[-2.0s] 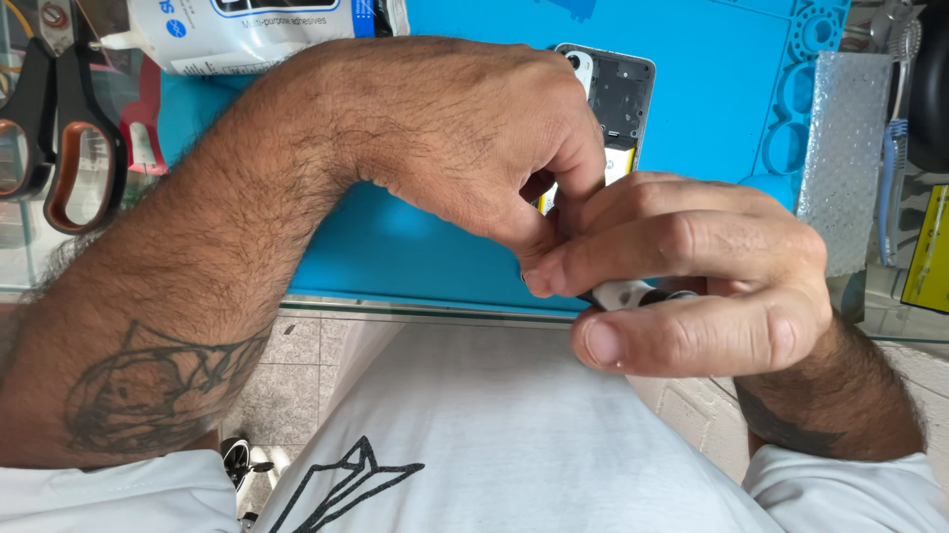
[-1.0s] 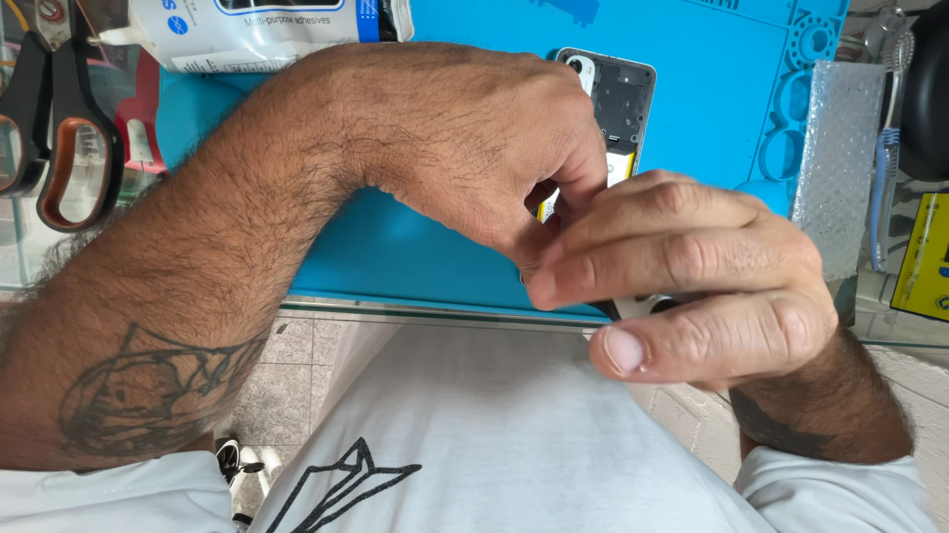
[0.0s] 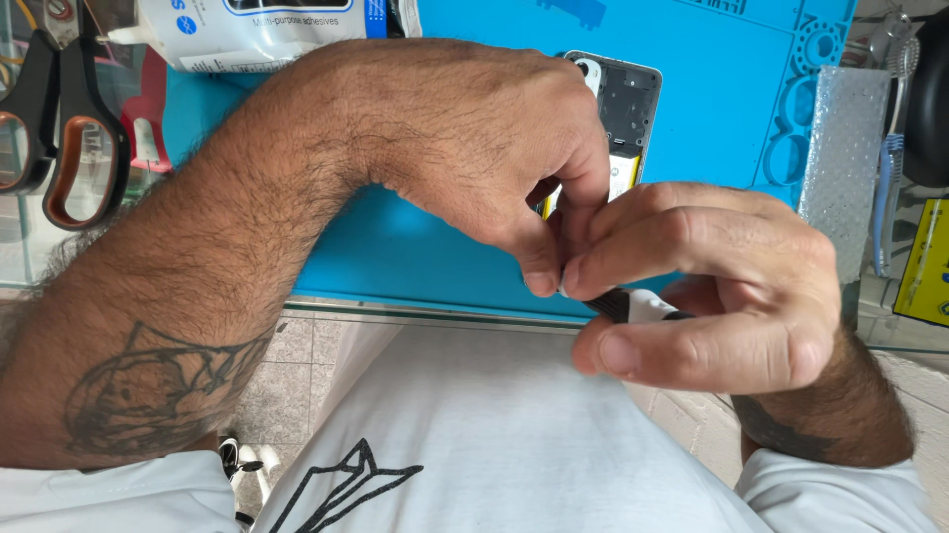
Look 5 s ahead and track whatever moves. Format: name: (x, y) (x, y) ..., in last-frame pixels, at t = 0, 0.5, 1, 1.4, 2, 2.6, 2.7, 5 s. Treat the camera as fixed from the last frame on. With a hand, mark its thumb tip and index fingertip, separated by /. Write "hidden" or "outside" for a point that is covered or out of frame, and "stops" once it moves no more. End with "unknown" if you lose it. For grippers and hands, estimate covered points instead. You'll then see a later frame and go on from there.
black and white precision screwdriver: (629, 305) (625, 319) (614, 321) (612, 307) (769, 111) outside outside hidden
left hand: (550, 297)/(557, 274) (548, 228)/(561, 260) (536, 234)/(558, 266) (560, 220)/(565, 245) outside (616, 23)/(593, 10) (615, 25)/(589, 10) (606, 4)/outside
right hand: (578, 354)/(605, 353) (604, 374)/(618, 378) (590, 370)/(608, 377) (562, 348)/(616, 342) outside outside outside unknown

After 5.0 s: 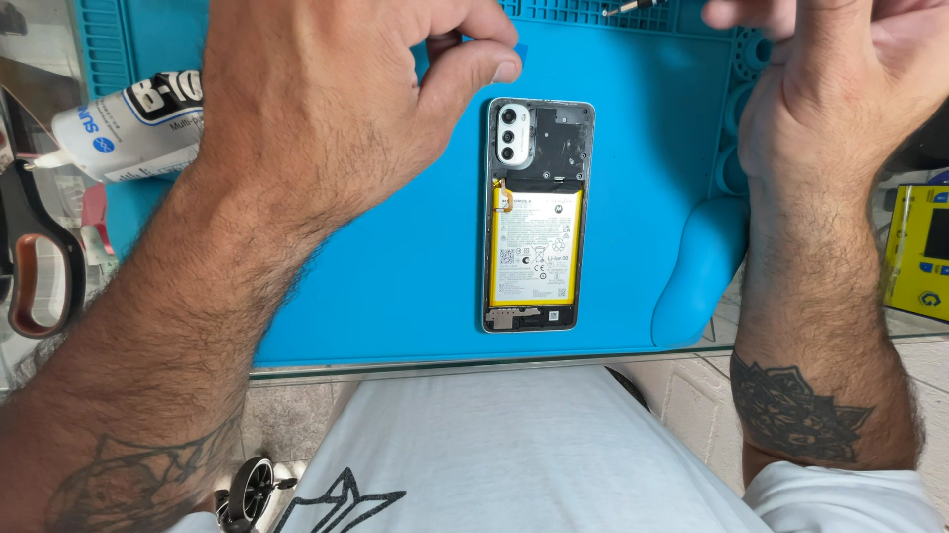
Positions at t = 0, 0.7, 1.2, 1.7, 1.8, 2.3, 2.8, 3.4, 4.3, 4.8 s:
black and white precision screwdriver: hidden outside outside (916, 41) (835, 48) (667, 203) (684, 192) (691, 196) (655, 226) (655, 226)
left hand: (515, 53)/(482, 50) (572, 86)/(558, 34) (556, 71)/(544, 65) (582, 62)/(552, 80) (586, 64)/(548, 85) (564, 45)/(514, 128) (550, 48)/(524, 127) (600, 67)/(527, 106) outside unknown

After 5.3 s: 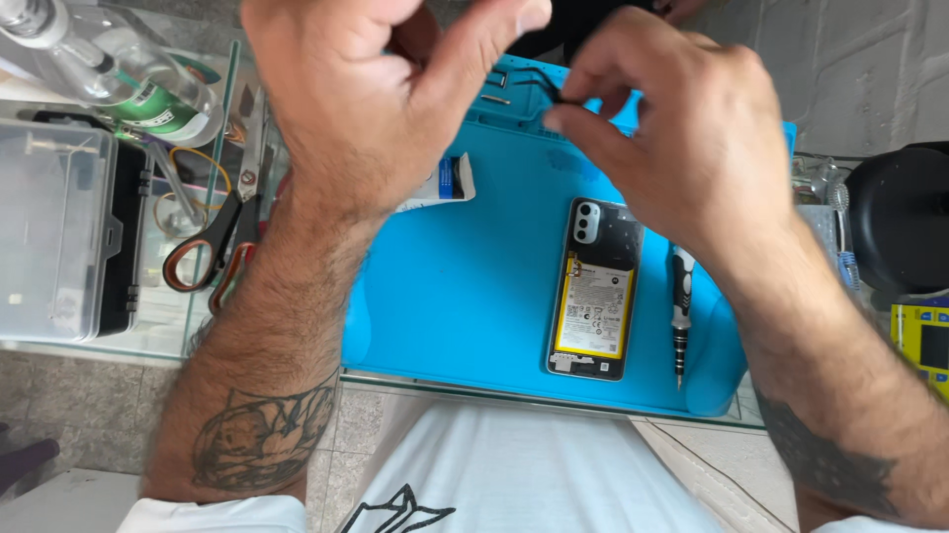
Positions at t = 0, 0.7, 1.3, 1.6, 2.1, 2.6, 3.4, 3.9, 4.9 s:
black curved tweezers: (558, 95) (697, 130) (691, 130) (694, 128) (684, 130) (677, 135) (673, 151) (697, 114) (619, 104)
left hand: outside/(463, 38) (640, 125)/(627, 126) (635, 119)/(625, 131) (632, 116)/(625, 130) (632, 119)/(626, 131) (621, 119)/(616, 141) (617, 131)/(614, 167) (640, 135)/(612, 141) outside/(407, 50)
right hand: (550, 114)/(577, 90) (655, 141)/(674, 135) (653, 136)/(669, 147) (659, 139)/(673, 148) (648, 143)/(663, 149) (648, 150)/(654, 155) (647, 162)/(637, 173) (685, 144)/(653, 139) (610, 117)/(602, 82)

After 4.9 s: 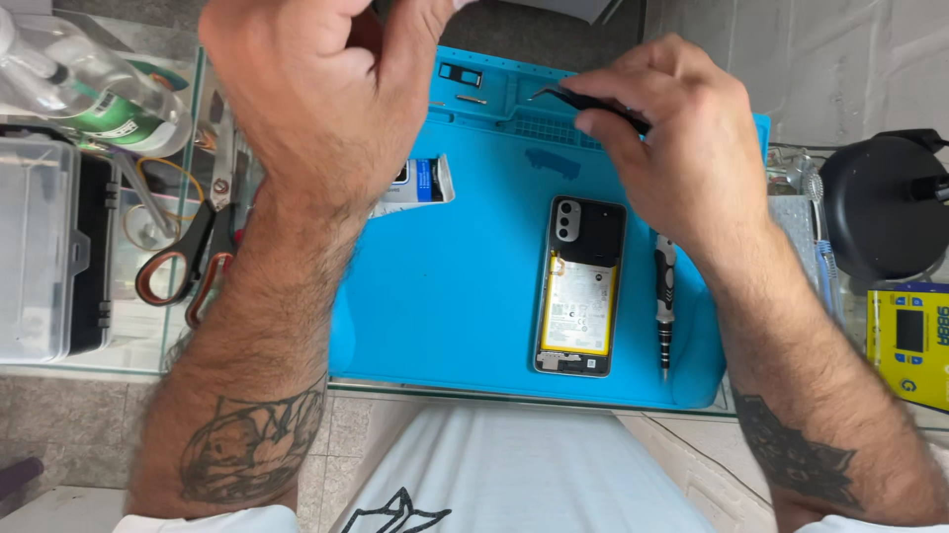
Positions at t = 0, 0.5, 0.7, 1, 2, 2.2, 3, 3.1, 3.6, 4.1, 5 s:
black and white precision screwdriver: (664, 293) (664, 293) (664, 293) (664, 293) (790, 250) (785, 254) (770, 269) (770, 270) (771, 253) (785, 246) (771, 257)
black curved tweezers: (589, 102) (441, 62) (452, 88) stops
right hand: (585, 113)/(576, 78) (432, 54)/(438, 12) (454, 63)/(458, 57) (672, 272)/(729, 295) (753, 254)/(814, 236) (744, 258)/(795, 238) (725, 260)/(759, 247) (724, 263)/(755, 250) (723, 258)/(761, 239) (752, 251)/(795, 231) (720, 259)/(764, 242)

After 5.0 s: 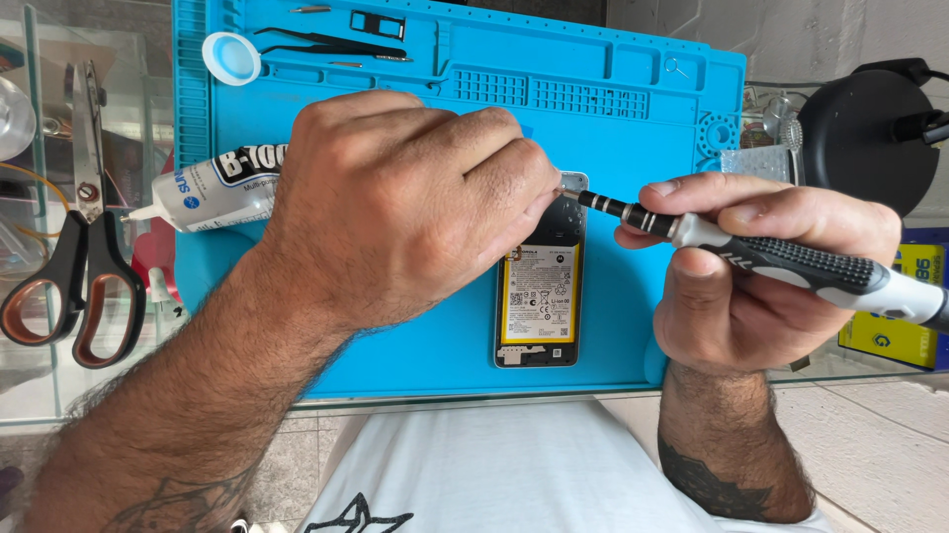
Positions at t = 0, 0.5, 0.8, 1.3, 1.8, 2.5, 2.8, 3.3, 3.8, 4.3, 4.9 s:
black and white precision screwdriver: (764, 255) (762, 245) (760, 242) (711, 340) (671, 395) (657, 388) (656, 384) (638, 378) (654, 409) (616, 379) (609, 383)
tiny screw: hidden hidden (555, 181) (568, 313) hidden hidden hidden hidden hidden hidden hidden
left hand: (539, 127)/(472, 208) (547, 131)/(499, 192) (525, 129)/(537, 166) (598, 270)/(575, 267) (635, 371)/(615, 356) (612, 363)/(594, 344) (608, 357)/(592, 342) (628, 429)/(613, 355) (613, 402)/(630, 380) (624, 419)/(597, 355) (611, 388)/(583, 365)
right hand: (698, 247)/(750, 221) (696, 239)/(752, 211) (700, 235)/(753, 205) (669, 330)/(728, 315) (621, 378)/(714, 341) (626, 375)/(687, 336) (623, 377)/(680, 331) (589, 399)/(615, 353) (605, 461)/(736, 393) (603, 413)/(644, 371) (606, 407)/(640, 377)

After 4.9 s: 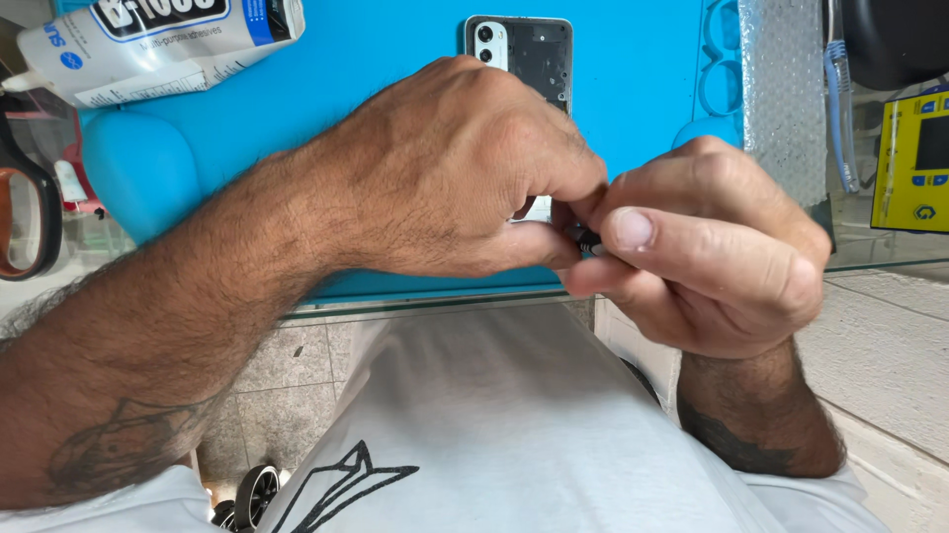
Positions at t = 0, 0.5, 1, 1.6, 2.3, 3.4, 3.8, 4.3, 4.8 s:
black and white precision screwdriver: (590, 241) (633, 286) (622, 258) (633, 235) (636, 241) (637, 223) (631, 231) (622, 228) (631, 240)
left hand: (597, 259)/(563, 236) (240, 28)/(251, 45) (532, 56)/(458, 72) (472, 39)/(435, 95) (490, 108)/(419, 110) (497, 113)/(444, 94) (495, 120)/(439, 95) (491, 119)/(434, 99) (503, 127)/(444, 103)
right hand: (587, 272)/(626, 221) (627, 302)/(678, 325) (589, 267)/(675, 287) (636, 278)/(704, 243) (591, 266)/(735, 260) (653, 269)/(732, 234) (610, 252)/(731, 230) (577, 287)/(711, 224) (588, 276)/(724, 251)

